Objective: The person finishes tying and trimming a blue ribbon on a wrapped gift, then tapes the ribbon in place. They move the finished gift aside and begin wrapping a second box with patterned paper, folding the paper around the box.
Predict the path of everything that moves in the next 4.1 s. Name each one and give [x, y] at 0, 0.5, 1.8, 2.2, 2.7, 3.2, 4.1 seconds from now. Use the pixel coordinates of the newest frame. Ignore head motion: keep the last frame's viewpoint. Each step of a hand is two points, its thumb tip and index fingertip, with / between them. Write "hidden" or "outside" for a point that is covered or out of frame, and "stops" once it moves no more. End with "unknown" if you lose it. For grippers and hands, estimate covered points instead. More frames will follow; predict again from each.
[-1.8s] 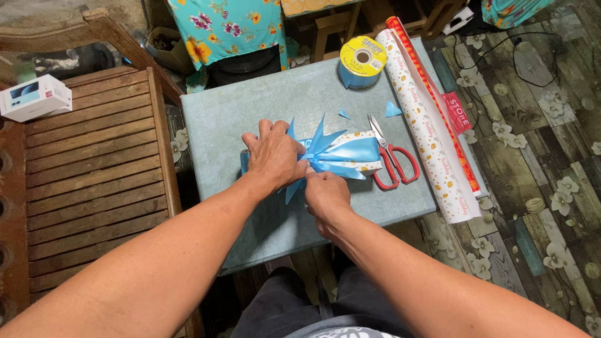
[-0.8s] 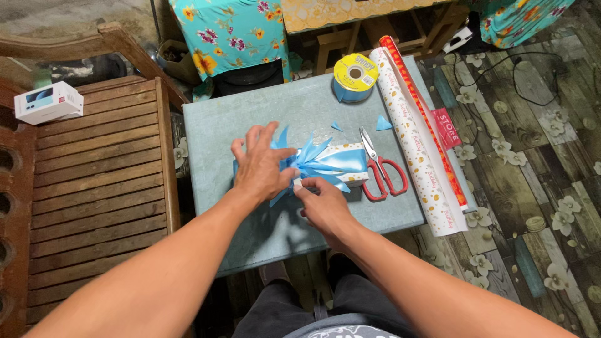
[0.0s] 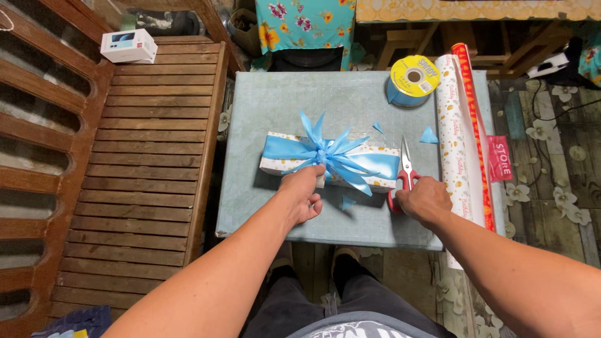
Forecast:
red-handled scissors: [407, 176] [421, 146] [374, 186] [379, 205] [381, 204] [405, 208] [392, 166]
left hand: [323, 167]/[321, 176] [313, 167]/[318, 174] [317, 170]/[318, 175] [320, 156]/[313, 140] [308, 158]/[306, 152] [310, 158]/[307, 138] [269, 144]/[263, 159]
right hand: [402, 194]/[421, 193] [415, 150]/[417, 164] [357, 185]/[388, 198] [360, 213]/[390, 215] [364, 210]/[396, 217] [387, 207]/[399, 212] [392, 154]/[392, 166]

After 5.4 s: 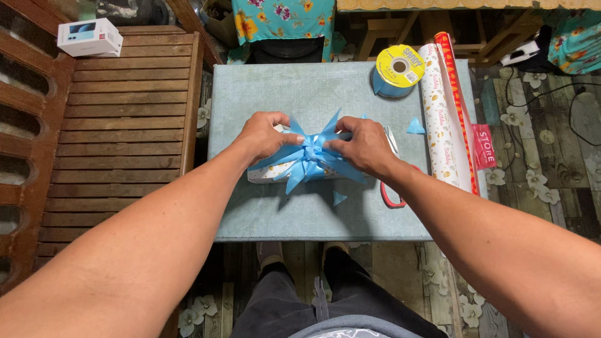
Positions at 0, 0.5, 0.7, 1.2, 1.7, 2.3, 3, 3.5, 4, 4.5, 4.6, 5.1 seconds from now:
small roll of tape: hidden hidden hidden hidden hidden [266, 93] [314, 120] [309, 122] [311, 121] [312, 123] [309, 120] [294, 105]
left hand: [299, 144]/[289, 129] [300, 145]/[300, 139] [302, 143]/[302, 137] [301, 145]/[295, 132] [291, 138]/[284, 133] [285, 92]/[279, 98] [310, 146]/[326, 131] [318, 143]/[320, 140] [320, 144]/[322, 140] [311, 140]/[310, 133] [318, 141]/[312, 129] [312, 111]/[303, 109]
right hand: [327, 146]/[335, 134] [320, 138]/[329, 125] [314, 142]/[312, 129] [312, 146]/[310, 141] [328, 136]/[332, 103] [328, 135]/[327, 99] [326, 150]/[332, 122] [327, 147]/[339, 128] [329, 143]/[336, 128] [329, 144]/[331, 135] [327, 143]/[333, 132] [354, 132]/[359, 126]

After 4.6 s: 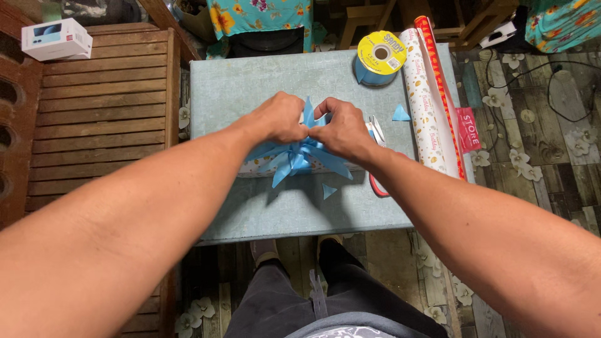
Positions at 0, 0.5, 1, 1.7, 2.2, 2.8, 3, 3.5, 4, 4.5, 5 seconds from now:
small roll of tape: [292, 112] [276, 97] hidden hidden hidden [252, 148] [270, 145] hidden hidden hidden hidden
left hand: [303, 132]/[296, 121] [295, 102]/[285, 101] [323, 166]/[318, 172] [324, 151]/[317, 164] [302, 149]/[305, 151] [278, 152]/[260, 149] [282, 153]/[276, 149] [277, 150]/[270, 153] [225, 132]/[231, 146] [228, 174]/[219, 188] [344, 205]/[321, 187]
right hand: [312, 134]/[318, 122] [338, 120]/[343, 115] [319, 155]/[325, 148] [316, 144]/[320, 149] [316, 147]/[327, 145] [349, 128]/[359, 138] [297, 165]/[305, 179] [287, 153]/[288, 158] [395, 112]/[385, 127] [384, 135]/[383, 144] [331, 217]/[326, 190]

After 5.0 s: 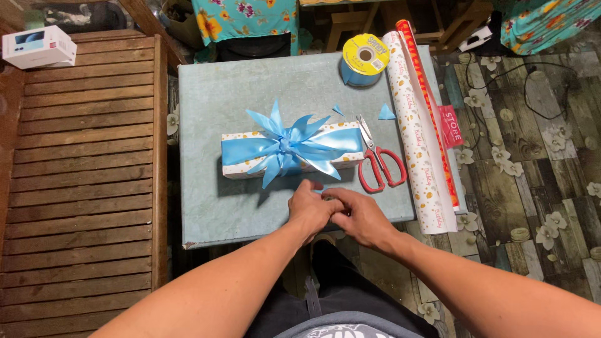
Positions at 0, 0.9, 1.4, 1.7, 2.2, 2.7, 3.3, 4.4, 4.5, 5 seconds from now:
wrapped gift with blue ribbon bow: [292, 150] [292, 150] [298, 148] [264, 107] [241, 71] [228, 56] [220, 50] [192, 55] stops
left hand: [343, 206]/[320, 189] [221, 154]/[223, 159] [225, 136]/[235, 148] [196, 94]/[205, 96] [203, 80]/[194, 73] [200, 73]/[191, 66] [193, 59]/[200, 65] [174, 81]/[177, 89] [170, 85]/[167, 90] [160, 85]/[146, 82]
right hand: [331, 218]/[325, 192] [366, 189]/[366, 181] [364, 162]/[350, 134] [340, 125]/[330, 102] [319, 82]/[311, 65] [310, 76]/[310, 46] [312, 28]/[314, 39] [340, 47]/[343, 63] [344, 46]/[346, 59] [307, 40]/[304, 52]

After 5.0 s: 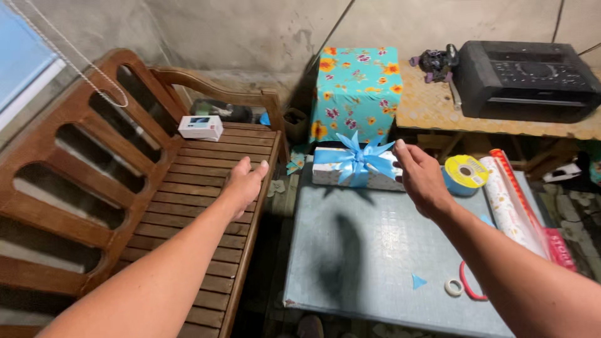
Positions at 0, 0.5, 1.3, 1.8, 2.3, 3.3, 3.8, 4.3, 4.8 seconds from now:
white phone box with blue phone picture: [200, 127] [200, 127] [200, 127] [193, 77] [200, 71] [399, 209] [396, 222] [368, 252] [367, 231]
left hand: [264, 160]/[247, 157] [242, 152]/[224, 155] [221, 133]/[223, 150] [191, 66]/[218, 80] [219, 78]/[223, 89] [340, 183]/[345, 186] [334, 198]/[345, 203] [326, 232]/[330, 243] [329, 211]/[331, 223]
right hand: [398, 139]/[389, 146] [361, 113]/[355, 118] [346, 138]/[339, 142] [347, 150]/[335, 150] [355, 165]/[344, 164] [423, 199]/[411, 192] [422, 224]/[412, 208] [399, 256]/[391, 246] [412, 268]/[410, 258]

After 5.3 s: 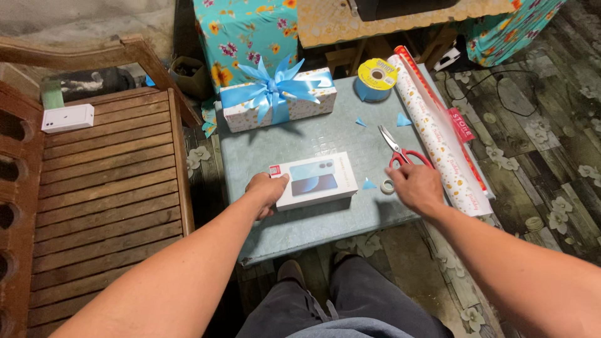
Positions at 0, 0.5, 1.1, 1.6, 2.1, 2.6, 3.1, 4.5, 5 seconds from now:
white phone box with blue phone picture: [314, 180] [341, 150] [336, 158] [337, 158] [335, 155] [333, 152] [331, 149] [351, 159] [341, 157]
white patterned wrapping paper roll: [439, 136] [491, 108] [458, 115] [431, 115] [389, 92] [291, 168] [256, 180] [322, 193] [335, 187]
left hand: [286, 176]/[277, 183] [308, 141]/[290, 131] [309, 154]/[289, 144] [381, 125]/[354, 110] [328, 107]/[307, 92] [245, 137]/[232, 147] [204, 148]/[205, 167] [293, 205]/[261, 211] [294, 179]/[298, 184]
right hand: [388, 171]/[399, 178] [486, 123]/[517, 120] [474, 110]/[478, 113] [473, 81]/[476, 88] [462, 80]/[453, 88] [359, 182]/[367, 182] [362, 176]/[357, 121] [350, 198]/[392, 174] [324, 201]/[367, 167]

